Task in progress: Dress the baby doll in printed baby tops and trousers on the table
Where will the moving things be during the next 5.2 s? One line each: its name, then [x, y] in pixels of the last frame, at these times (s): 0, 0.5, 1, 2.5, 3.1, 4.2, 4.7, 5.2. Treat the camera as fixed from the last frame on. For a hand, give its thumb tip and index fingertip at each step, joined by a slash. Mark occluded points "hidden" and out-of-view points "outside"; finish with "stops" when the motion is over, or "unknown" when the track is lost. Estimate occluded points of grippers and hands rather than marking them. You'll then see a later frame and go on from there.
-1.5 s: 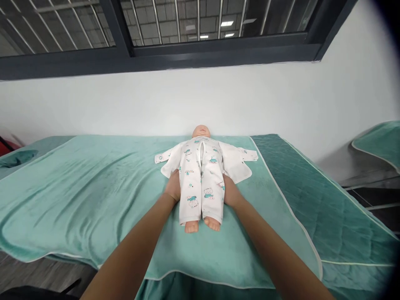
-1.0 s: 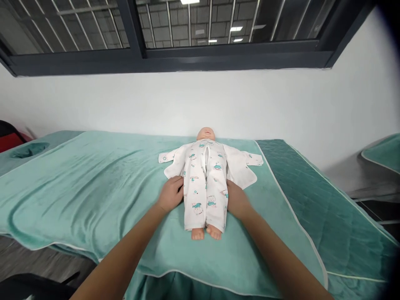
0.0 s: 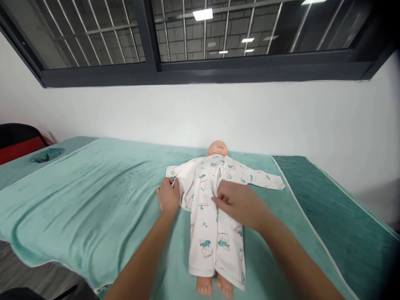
printed long-sleeved baby top: [217, 172] [217, 175] [220, 178] stops
left hand: [176, 180]/[174, 185] [219, 171]/[212, 181] [219, 154]/[219, 156] [220, 154]/[219, 152] [218, 158]/[218, 150] [218, 156]/[220, 158] stops
right hand: [221, 194]/[232, 202] [221, 155]/[228, 164] [226, 155]/[227, 160] [220, 156]/[220, 156] [220, 158]/[221, 157] [224, 153]/[224, 161] [223, 154]/[223, 162] [222, 156]/[225, 166]

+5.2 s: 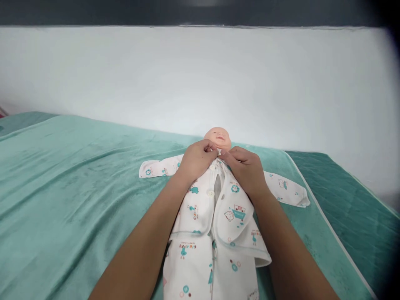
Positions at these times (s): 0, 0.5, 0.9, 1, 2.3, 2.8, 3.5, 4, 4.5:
left hand: [217, 152]/[219, 154] [213, 151]/[221, 151] [212, 170]/[214, 169] [214, 171]/[214, 171] [214, 172]/[216, 176] [215, 172]/[217, 176] [215, 173]/[216, 172] [216, 174]/[218, 179] [219, 177]/[220, 181]
right hand: [224, 153]/[228, 169] [226, 165]/[219, 155] [226, 196]/[227, 179] [223, 189]/[225, 180] [224, 179]/[223, 177] [227, 174]/[226, 177] [225, 176]/[222, 171] [217, 183]/[219, 175] [217, 185]/[221, 177]

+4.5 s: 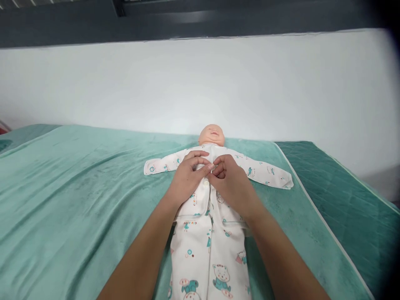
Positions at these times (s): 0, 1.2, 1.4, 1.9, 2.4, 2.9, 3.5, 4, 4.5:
left hand: [212, 165]/[213, 169] [206, 171]/[210, 171] [206, 172]/[210, 173] [203, 172]/[209, 174] [201, 164]/[206, 163] [210, 186]/[209, 186] [214, 179]/[209, 181] stops
right hand: [211, 173]/[214, 166] [209, 180]/[209, 159] [209, 180]/[207, 160] [210, 180]/[206, 160] [208, 178]/[214, 160] [218, 193]/[233, 202] [216, 180]/[225, 193] [217, 183]/[219, 183] [216, 184]/[217, 182]

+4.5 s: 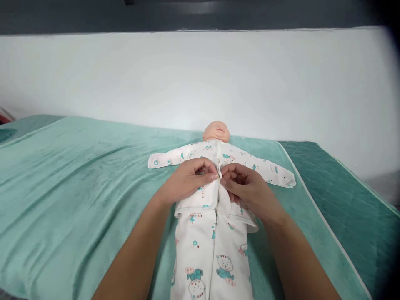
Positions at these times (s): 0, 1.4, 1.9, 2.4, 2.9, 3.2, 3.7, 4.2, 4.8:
left hand: [219, 175]/[216, 177] [213, 181]/[220, 177] [213, 171]/[214, 170] [214, 175]/[217, 173] [214, 174]/[217, 174] [214, 167]/[217, 166] [214, 166]/[220, 162] [196, 159]/[205, 155] [153, 171]/[150, 156]
right hand: [221, 179]/[221, 177] [220, 178]/[220, 178] [221, 176]/[221, 176] [220, 174]/[220, 176] [218, 176]/[217, 177] [218, 176]/[219, 180] [217, 178]/[216, 183] [243, 165]/[240, 155] [270, 186]/[279, 172]

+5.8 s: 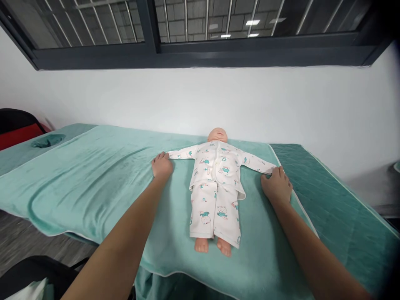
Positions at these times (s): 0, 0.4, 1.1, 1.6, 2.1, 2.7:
left hand: [167, 161]/[169, 153] [169, 167]/[168, 157] [194, 190]/[196, 185] [199, 188]/[200, 181] [211, 185]/[213, 185] [195, 234]/[201, 232]
right hand: [265, 174]/[276, 166] [265, 175]/[273, 166] [241, 199]/[240, 196] [241, 194]/[242, 187] [226, 183]/[221, 182] [234, 249]/[225, 235]

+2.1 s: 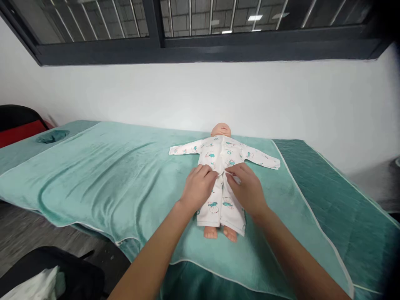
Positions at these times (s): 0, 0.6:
left hand: [216, 177]/[218, 176] [202, 222]/[207, 221]
right hand: [231, 174]/[226, 173] [240, 236]/[230, 223]

